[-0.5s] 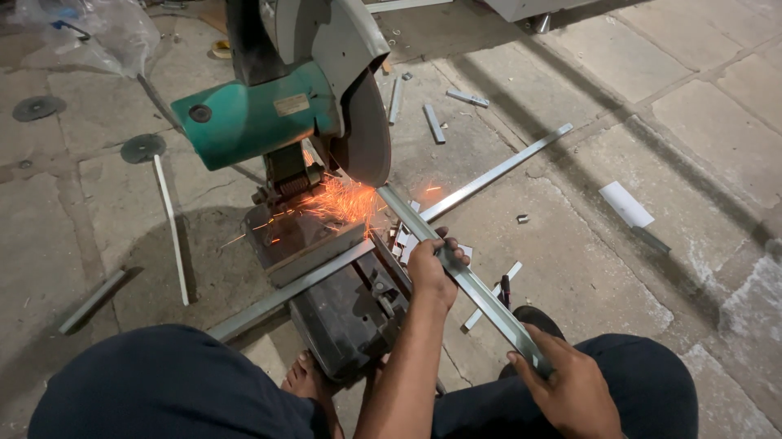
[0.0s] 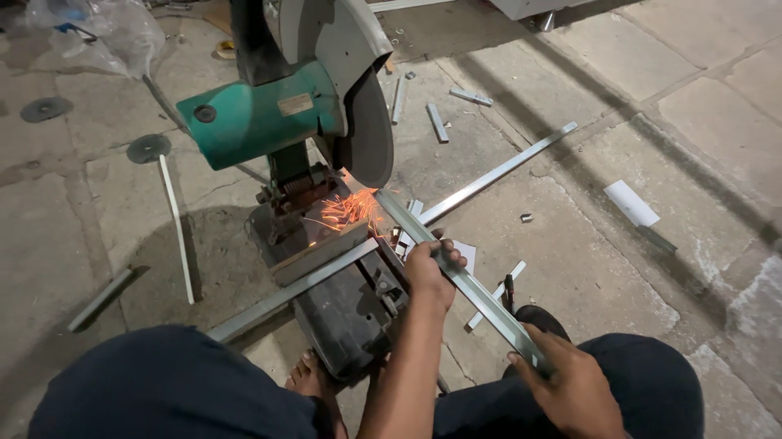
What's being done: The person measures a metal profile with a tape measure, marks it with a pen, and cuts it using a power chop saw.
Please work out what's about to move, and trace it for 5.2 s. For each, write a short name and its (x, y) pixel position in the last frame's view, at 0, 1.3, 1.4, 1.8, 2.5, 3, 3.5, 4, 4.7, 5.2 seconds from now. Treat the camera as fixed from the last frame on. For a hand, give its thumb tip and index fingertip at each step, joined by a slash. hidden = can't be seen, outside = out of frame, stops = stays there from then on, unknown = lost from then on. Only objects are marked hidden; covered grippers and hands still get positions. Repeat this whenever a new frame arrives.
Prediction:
left hand: (437, 245)/(440, 232) (419, 240)/(432, 239) (421, 242)/(432, 244) (434, 238)/(434, 242) (427, 232)/(430, 238) (423, 234)/(432, 238) (424, 226)/(433, 230) (423, 229)/(430, 230) (422, 226)/(428, 226) (418, 236)/(428, 234)
right hand: (510, 358)/(527, 322) (515, 349)/(527, 339) (523, 340)/(531, 344) (510, 337)/(526, 332) (507, 348)/(525, 329) (507, 345)/(521, 330) (507, 343)/(523, 328) (505, 343)/(520, 329) (506, 339)/(521, 326) (501, 347)/(515, 322)

